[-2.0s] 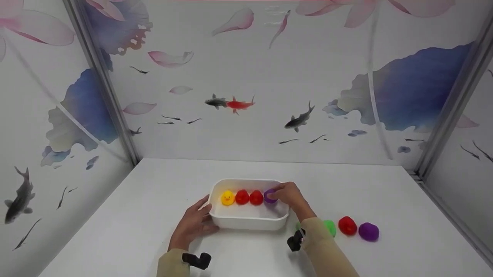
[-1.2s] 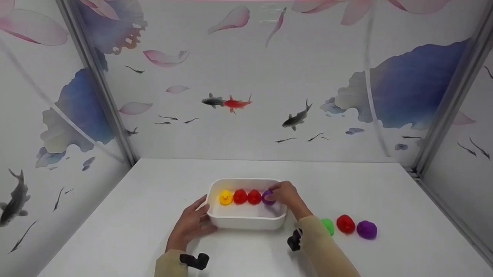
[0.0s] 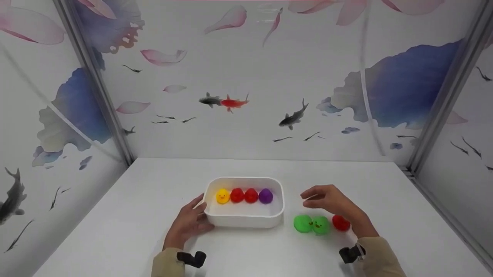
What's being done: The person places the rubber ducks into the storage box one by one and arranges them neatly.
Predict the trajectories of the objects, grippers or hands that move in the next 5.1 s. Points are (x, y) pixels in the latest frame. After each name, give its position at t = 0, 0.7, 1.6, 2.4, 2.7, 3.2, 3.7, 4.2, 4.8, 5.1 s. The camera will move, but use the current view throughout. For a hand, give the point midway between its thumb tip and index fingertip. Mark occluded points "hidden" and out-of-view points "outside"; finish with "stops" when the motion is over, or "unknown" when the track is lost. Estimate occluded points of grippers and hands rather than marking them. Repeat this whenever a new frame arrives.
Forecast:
green rubber duck: (303, 224) (303, 224) (301, 219) (292, 202) (286, 201) (266, 193) (248, 189) (235, 189) (224, 194) (220, 199)
right hand: (305, 201) (309, 216) (305, 215) (296, 199) (290, 199) (270, 191) (252, 188) (238, 187) (227, 192) (223, 197)

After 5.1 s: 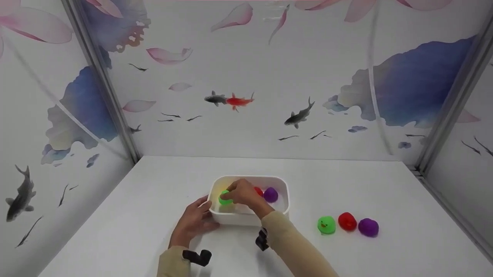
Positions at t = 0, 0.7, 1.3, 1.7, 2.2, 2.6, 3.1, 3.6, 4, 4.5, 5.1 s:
right hand: (228, 196) (227, 204) (229, 203) (235, 200) (259, 202) (282, 196) (302, 199) (316, 208) (323, 215) (325, 220) (325, 222)

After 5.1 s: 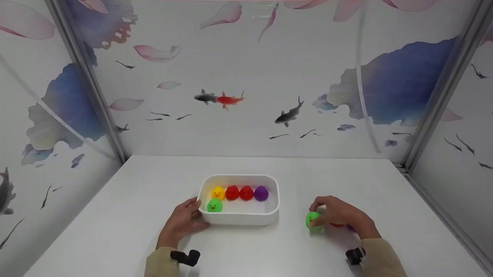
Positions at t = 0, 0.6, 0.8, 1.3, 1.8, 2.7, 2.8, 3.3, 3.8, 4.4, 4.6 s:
green rubber duck: (313, 221) (307, 204) (301, 200) (295, 196) (274, 193) (246, 190) (243, 192) (234, 195) (233, 202) (230, 205) (229, 206)
right hand: (314, 219) (306, 205) (301, 202) (296, 197) (276, 192) (247, 188) (244, 189) (235, 192) (236, 200) (232, 203) (232, 203)

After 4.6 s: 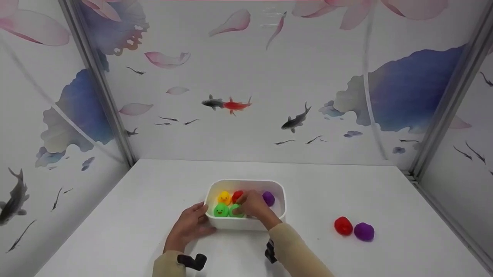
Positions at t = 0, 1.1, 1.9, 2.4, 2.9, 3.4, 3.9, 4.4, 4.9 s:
red rubber duck: (344, 226) (344, 226) (344, 226) (344, 226) (343, 227) (343, 226) (342, 220) (337, 208) (326, 192)
right hand: (238, 208) (286, 196) (335, 201) (348, 213) (347, 222) (346, 225) (344, 220) (339, 207) (330, 190)

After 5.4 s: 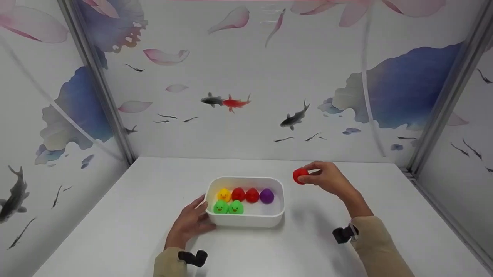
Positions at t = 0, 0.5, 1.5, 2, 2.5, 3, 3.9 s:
red rubber duck: (300, 176) (280, 180) (254, 195) (252, 204) (250, 208) stops
right hand: (303, 175) (282, 179) (258, 194) (253, 203) (252, 207) (259, 199) (315, 194)

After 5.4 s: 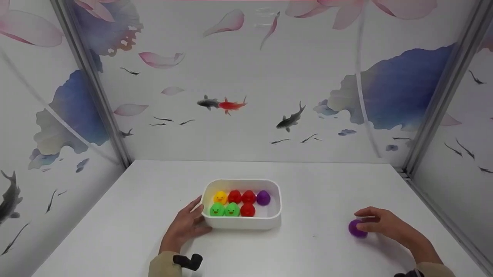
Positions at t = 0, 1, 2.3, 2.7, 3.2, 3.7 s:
purple rubber duck: (357, 228) (356, 226) (315, 197) (291, 194) (272, 195) hidden
right hand: (358, 220) (355, 222) (317, 194) (293, 192) (276, 193) unknown

